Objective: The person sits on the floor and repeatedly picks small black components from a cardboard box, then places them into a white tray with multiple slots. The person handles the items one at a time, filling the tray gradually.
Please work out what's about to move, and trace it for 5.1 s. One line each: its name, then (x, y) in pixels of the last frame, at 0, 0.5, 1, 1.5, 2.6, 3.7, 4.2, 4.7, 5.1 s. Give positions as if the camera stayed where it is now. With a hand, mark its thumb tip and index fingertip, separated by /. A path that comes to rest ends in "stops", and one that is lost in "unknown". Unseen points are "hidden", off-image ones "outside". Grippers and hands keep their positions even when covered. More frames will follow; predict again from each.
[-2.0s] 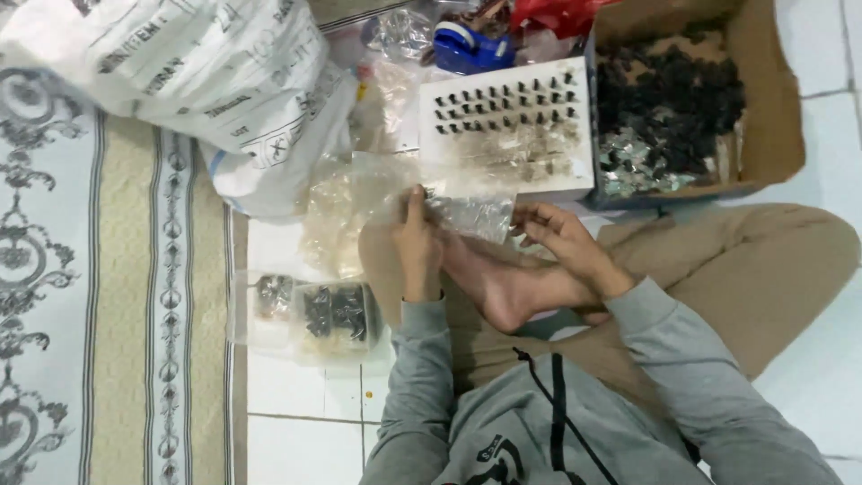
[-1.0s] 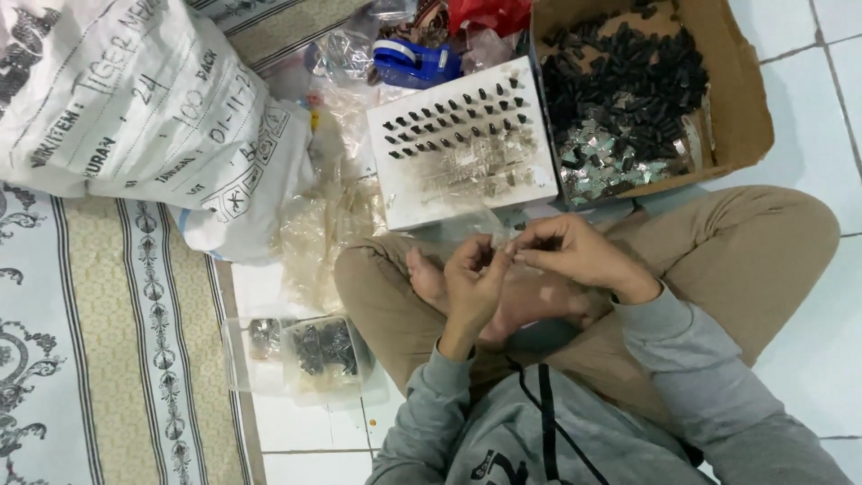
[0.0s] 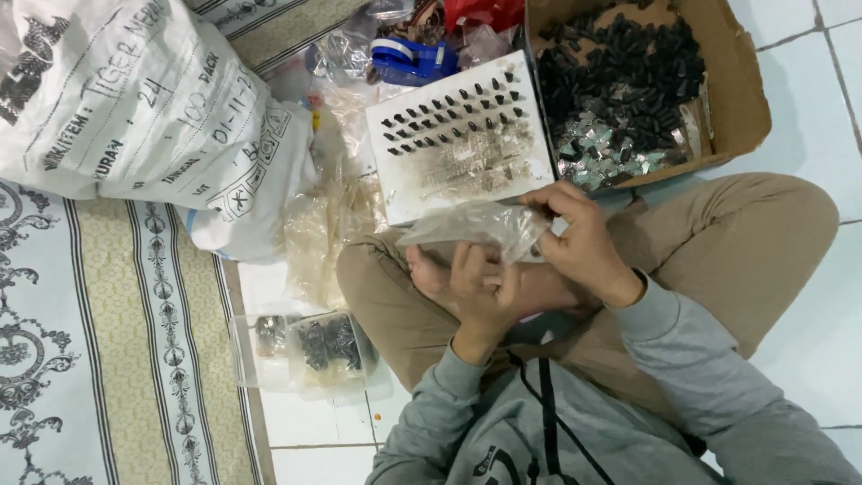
small clear plastic bag: (482, 228) (510, 233) (504, 238) (493, 218) (497, 230) (486, 233) (474, 216) (470, 212) (467, 211)
small black component: (517, 112) (517, 112) (517, 112) (517, 112) (517, 112) (517, 112) (517, 112) (520, 110) (473, 177)
small black component: (502, 117) (502, 117) (502, 117) (502, 117) (502, 117) (502, 117) (502, 117) (510, 115) (462, 175)
left hand: (493, 254)/(496, 266) (496, 251)/(501, 240) (514, 253)/(503, 250) (491, 247)/(480, 241) (496, 233)/(488, 246) (462, 222)/(457, 218) (453, 194)/(449, 199) (456, 186)/(453, 189) (448, 185)/(453, 188)
right hand: (531, 216)/(518, 201) (510, 254)/(515, 268) (509, 269)/(493, 230) (536, 223)/(532, 203) (502, 252)/(490, 189) (488, 218)/(490, 193) (509, 126)/(514, 102) (513, 112)/(509, 106) (463, 178)/(460, 173)

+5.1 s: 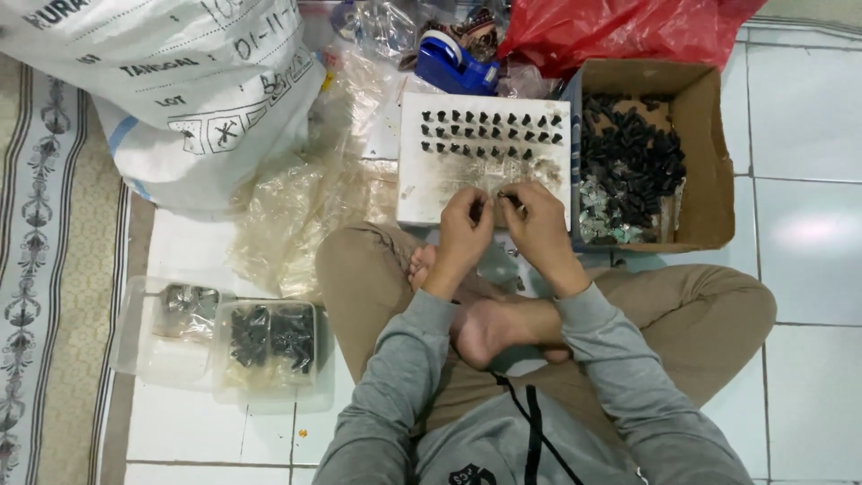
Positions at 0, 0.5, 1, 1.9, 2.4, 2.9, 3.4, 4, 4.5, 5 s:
small clear plastic bag: (497, 232) (493, 226) (482, 221) (479, 223) (478, 233) (472, 213) (464, 208) (461, 224) (448, 207) (451, 214)
small black component: (528, 154) (528, 154) (528, 154) (500, 192) (491, 201) hidden hidden hidden hidden hidden
small black component: (512, 152) (512, 152) (512, 152) (484, 185) (474, 193) hidden hidden hidden hidden hidden
small black component: (496, 152) (496, 152) (496, 152) (496, 152) (496, 152) (496, 152) (492, 148) (473, 193) hidden hidden
small black component: (481, 152) (481, 152) (481, 152) (481, 152) (481, 152) (481, 152) (482, 150) (456, 186) hidden hidden
small black component: (467, 151) (467, 151) (467, 151) (467, 151) (467, 151) (467, 151) (467, 151) (467, 151) (466, 149) (466, 182)
small black component: (455, 148) (455, 148) (455, 148) (455, 148) (455, 148) (455, 148) (455, 148) (455, 148) (455, 148) (446, 175)
left hand: (487, 200)/(489, 204) (485, 201)/(485, 207) (459, 201)/(454, 208) (459, 183)/(461, 194) (462, 187)/(461, 196) (448, 188)/(447, 198) (446, 179)/(445, 191) (431, 177)/(440, 194) (416, 177)/(426, 187) (423, 171)/(432, 184)
right hand: (504, 198)/(501, 192) (499, 207)/(509, 177) (499, 191)/(503, 176) (480, 188)/(481, 178) (471, 197)/(465, 188) (472, 184)/(475, 169) (481, 153)/(480, 144) (451, 189)/(442, 179) (461, 157)/(462, 141) (446, 178)/(442, 168)

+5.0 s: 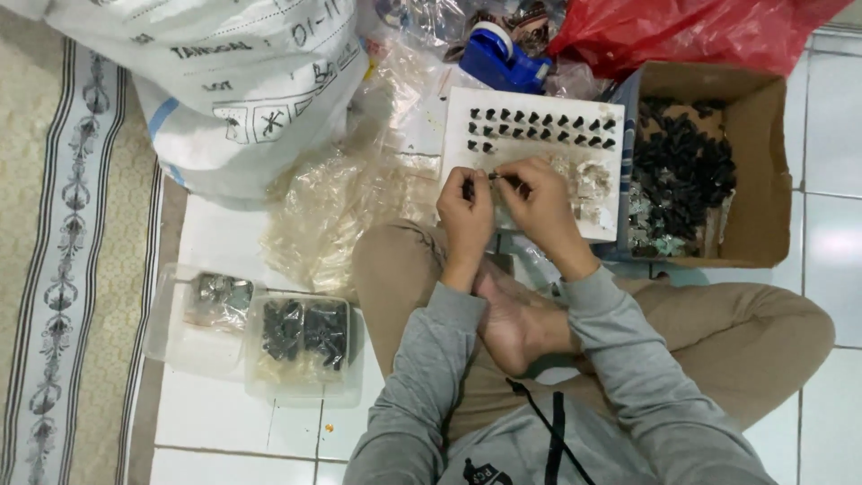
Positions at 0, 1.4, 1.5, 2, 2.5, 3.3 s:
small clear plastic bag: (501, 218) (483, 201) (485, 201) (497, 199) (518, 188) (542, 206)
small black component: (486, 147) (495, 143) (517, 145) (510, 181) hidden hidden
small black component: (473, 144) (481, 140) (496, 141) (500, 176) hidden hidden
left hand: (474, 172)/(482, 186) (452, 174)/(461, 186) (454, 173)/(462, 186) (475, 174)/(482, 188) (511, 199)/(503, 177) (532, 167)/(529, 162)
right hand: (497, 180)/(494, 169) (487, 143)/(483, 136) (504, 144)/(504, 136) (499, 180)/(491, 158) (522, 189)/(519, 165) (602, 143)/(603, 136)

